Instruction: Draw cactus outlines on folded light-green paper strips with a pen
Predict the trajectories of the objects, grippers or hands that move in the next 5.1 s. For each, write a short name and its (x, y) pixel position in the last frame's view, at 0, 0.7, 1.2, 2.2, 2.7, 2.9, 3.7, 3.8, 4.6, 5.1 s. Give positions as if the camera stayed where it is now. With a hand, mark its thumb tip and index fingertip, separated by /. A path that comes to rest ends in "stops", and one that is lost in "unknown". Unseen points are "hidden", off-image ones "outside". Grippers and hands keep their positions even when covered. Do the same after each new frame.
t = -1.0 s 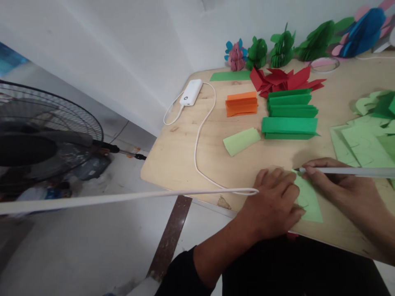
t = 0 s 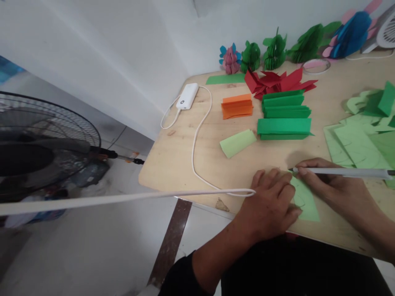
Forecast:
white pen: (343, 172) (346, 176) (350, 181) (361, 194) (366, 200) (367, 202) (370, 209) (370, 209) (370, 205) (369, 205)
left hand: (301, 208)/(290, 193) (300, 208)/(291, 192) (300, 210)/(296, 191) stops
right hand: (298, 169)/(297, 169) (299, 173)/(298, 173) (302, 176)/(303, 175) (311, 187)/(310, 183) (317, 193)/(313, 186) (317, 193)/(314, 187) (319, 200)/(315, 191) stops

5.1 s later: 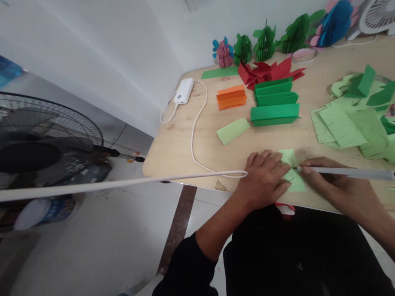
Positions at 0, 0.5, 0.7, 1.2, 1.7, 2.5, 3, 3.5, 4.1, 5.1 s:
white pen: (344, 171) (345, 171) (344, 172) (345, 172) (345, 172) (346, 171) (349, 176) (353, 183) (355, 188) (348, 205)
right hand: (301, 170)/(301, 168) (302, 169)/(302, 168) (302, 169)/(302, 168) (303, 169)/(303, 167) (303, 169)/(303, 169) (301, 169)/(302, 170) (306, 173)/(304, 172) (309, 178)/(308, 175) (309, 180)/(309, 178) (309, 187)/(299, 176)

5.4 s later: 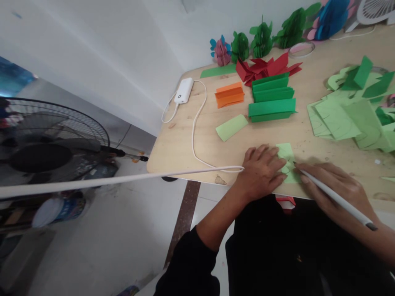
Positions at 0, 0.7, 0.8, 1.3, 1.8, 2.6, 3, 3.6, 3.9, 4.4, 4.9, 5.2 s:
white pen: (336, 197) (343, 188) (340, 190) (334, 191) (333, 191) (334, 192) (335, 193) (336, 193) (337, 193) (340, 191) (343, 188) (344, 188)
right hand: (304, 179)/(293, 170) (309, 179)/(301, 176) (303, 183)/(299, 182) (298, 184)/(298, 184) (297, 184)/(297, 184) (297, 184)/(298, 185) (299, 184)/(299, 185) (298, 184)/(299, 186) (300, 185)/(300, 186) (305, 183)/(304, 184) (308, 181)/(306, 181) (309, 180)/(308, 181)

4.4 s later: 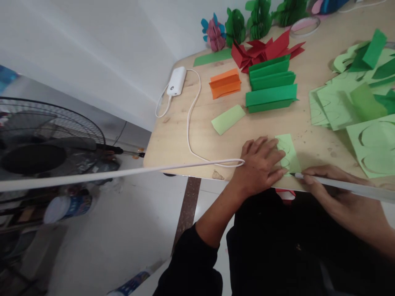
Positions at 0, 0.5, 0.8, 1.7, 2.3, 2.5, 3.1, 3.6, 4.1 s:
white pen: (344, 184) (347, 182) (349, 181) (354, 179) (356, 177) (357, 177) (357, 175) (355, 172) (355, 178)
right hand: (306, 177)/(305, 177) (310, 175)/(307, 174) (311, 173)/(309, 174) (312, 170)/(312, 170) (313, 168)/(312, 168) (313, 167)/(312, 167) (311, 164)/(312, 165) (308, 162)/(308, 162) (311, 165)/(304, 157)

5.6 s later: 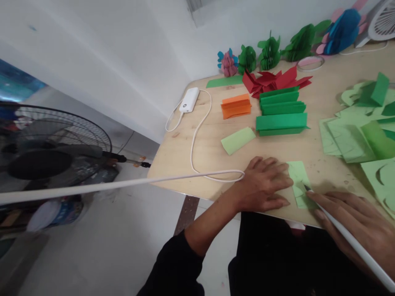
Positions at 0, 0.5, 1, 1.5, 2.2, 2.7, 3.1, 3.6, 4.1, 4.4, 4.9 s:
white pen: (351, 238) (348, 211) (338, 182) (338, 181) (338, 185) (339, 188) (344, 193) (345, 196) (346, 205) (345, 212) (339, 186)
right hand: (320, 210)/(304, 194) (321, 202)/(305, 188) (302, 173)/(299, 172) (301, 174)/(297, 171) (301, 177)/(298, 173) (304, 180)/(301, 176) (307, 185)/(303, 179) (311, 188)/(307, 182) (312, 194)/(302, 183) (310, 196)/(300, 185) (307, 181)/(302, 180)

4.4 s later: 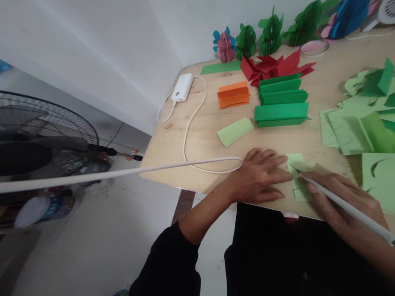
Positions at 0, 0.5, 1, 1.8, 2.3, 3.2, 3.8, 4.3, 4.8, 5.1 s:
white pen: (346, 206) (341, 179) (339, 177) (340, 179) (340, 179) stops
right hand: (310, 189)/(299, 178) (307, 174)/(302, 173) (305, 173)/(300, 174) (307, 174)/(300, 174) (308, 174)/(301, 174) (311, 173)/(305, 173) (310, 171)/(303, 170) (310, 173)/(306, 173) stops

